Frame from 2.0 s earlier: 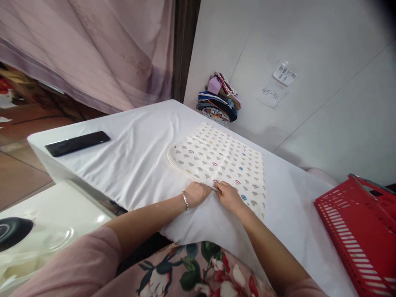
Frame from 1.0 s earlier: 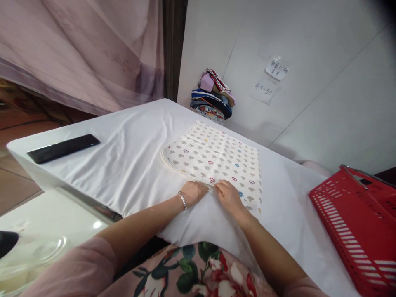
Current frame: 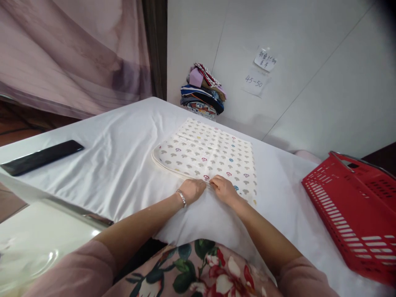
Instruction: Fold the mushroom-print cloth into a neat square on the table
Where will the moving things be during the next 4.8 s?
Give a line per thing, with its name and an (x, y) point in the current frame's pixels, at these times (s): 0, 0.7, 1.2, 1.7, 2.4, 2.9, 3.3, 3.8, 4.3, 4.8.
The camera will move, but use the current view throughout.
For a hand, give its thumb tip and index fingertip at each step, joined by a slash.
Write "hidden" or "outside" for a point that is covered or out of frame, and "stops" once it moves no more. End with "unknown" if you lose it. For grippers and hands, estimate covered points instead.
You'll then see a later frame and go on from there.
cream mushroom-print cloth: (210, 155) (210, 155) (211, 155) (210, 155) (212, 159) (218, 158) stops
left hand: (203, 188)/(202, 190) (203, 187)/(200, 191) (202, 185)/(202, 190) (201, 185)/(202, 189) (205, 188)/(203, 190) (206, 190)/(204, 191) (186, 177)/(186, 179) (158, 157)/(155, 161) (156, 158)/(154, 159) (155, 157)/(152, 158)
right hand: (213, 183)/(208, 185) (216, 189)/(209, 188) (236, 201)/(226, 196) (250, 206)/(247, 197) (257, 197)/(262, 188) (237, 197)/(236, 186) (225, 205)/(224, 192) stops

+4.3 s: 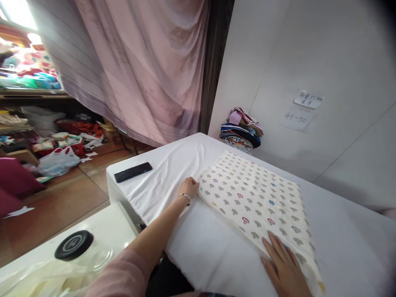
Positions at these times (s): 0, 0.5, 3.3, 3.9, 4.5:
cream mushroom-print cloth: (258, 198) (258, 199) (243, 198) stops
right hand: (263, 260)/(262, 240) (264, 260)/(262, 240) (286, 202)/(293, 197) (280, 189)/(285, 187) (282, 187)/(286, 186)

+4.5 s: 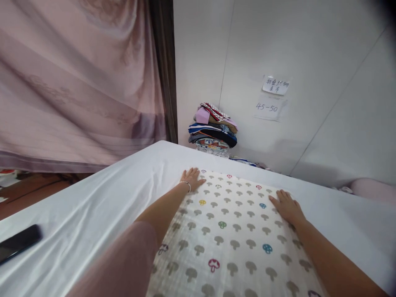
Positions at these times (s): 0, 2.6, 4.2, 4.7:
cream mushroom-print cloth: (229, 229) (238, 249) outside outside
left hand: (205, 179)/(200, 171) outside (163, 284)/(173, 276) outside
right hand: (272, 198)/(276, 192) outside unknown

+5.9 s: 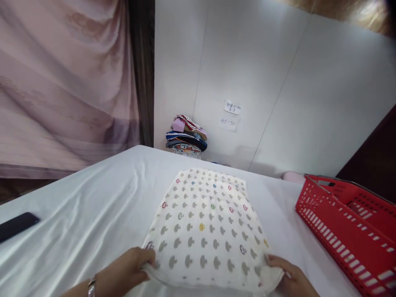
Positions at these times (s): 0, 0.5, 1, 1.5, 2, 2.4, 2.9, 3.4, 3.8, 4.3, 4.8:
cream mushroom-print cloth: (209, 223) (204, 245) (210, 214) (211, 209) (207, 211) (208, 210) (208, 212) (208, 210) (206, 205) stops
left hand: (147, 274)/(151, 275) (136, 273)/(133, 269) (182, 181)/(179, 181) (185, 178)/(183, 177) (172, 182)/(167, 185) (182, 180)/(182, 182) unknown
right hand: (273, 268)/(268, 265) (286, 286)/(279, 287) (256, 202)/(255, 203) (248, 194)/(247, 197) (240, 203)/(241, 194) (232, 211)/(230, 205) (231, 212)/(230, 205) (231, 210)/(230, 204) (231, 208)/(229, 202) (261, 210)/(260, 206) (259, 221)/(258, 225)

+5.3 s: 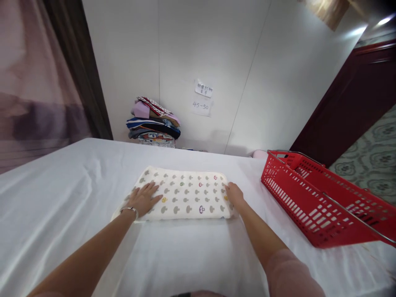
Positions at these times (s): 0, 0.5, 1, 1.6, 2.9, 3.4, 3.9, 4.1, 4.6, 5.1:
cream mushroom-print cloth: (182, 194) (181, 195) (182, 195) (183, 197) (190, 200) (188, 198) (198, 206) (199, 206) (196, 202) (197, 196)
left hand: (159, 196)/(158, 186) (158, 197)/(158, 186) (159, 197)/(158, 187) (160, 197)/(158, 188) (160, 195)/(157, 186) (132, 198)/(129, 199) (168, 243)/(164, 254) (146, 209)/(143, 208) (156, 207)/(154, 206) (166, 209)/(161, 208)
right hand: (227, 186)/(227, 187) (225, 177)/(224, 182) (223, 177)/(223, 174) (208, 178)/(212, 172) (237, 214)/(238, 211) (232, 208)/(235, 200) (228, 183)/(236, 179) (223, 195)/(227, 190) (217, 182)/(219, 178) (217, 178)/(223, 175)

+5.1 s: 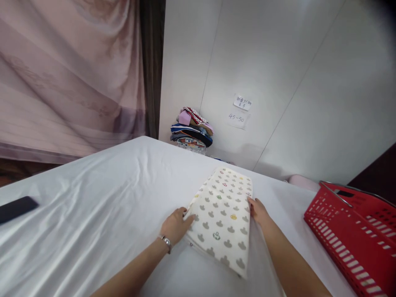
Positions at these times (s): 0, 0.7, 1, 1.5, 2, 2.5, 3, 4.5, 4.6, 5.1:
cream mushroom-print cloth: (224, 211) (232, 228) (235, 222) (234, 218) (233, 217) stops
left hand: (192, 215)/(187, 213) (199, 238)/(197, 243) (203, 216)/(203, 212) (206, 214)/(206, 211) (209, 216)/(208, 210) (208, 214)/(205, 209) (208, 213)/(207, 213) (211, 221)/(210, 221) (212, 221)/(210, 223) (209, 216)/(210, 222)
right hand: (247, 197)/(254, 195) (257, 242)/(257, 229) (213, 218)/(215, 215) (213, 216)/(211, 213) (214, 217)/(210, 213) (214, 217)/(209, 212) (214, 217)/(210, 211) (218, 215)/(213, 210) (218, 216)/(213, 210) (211, 213)/(207, 213)

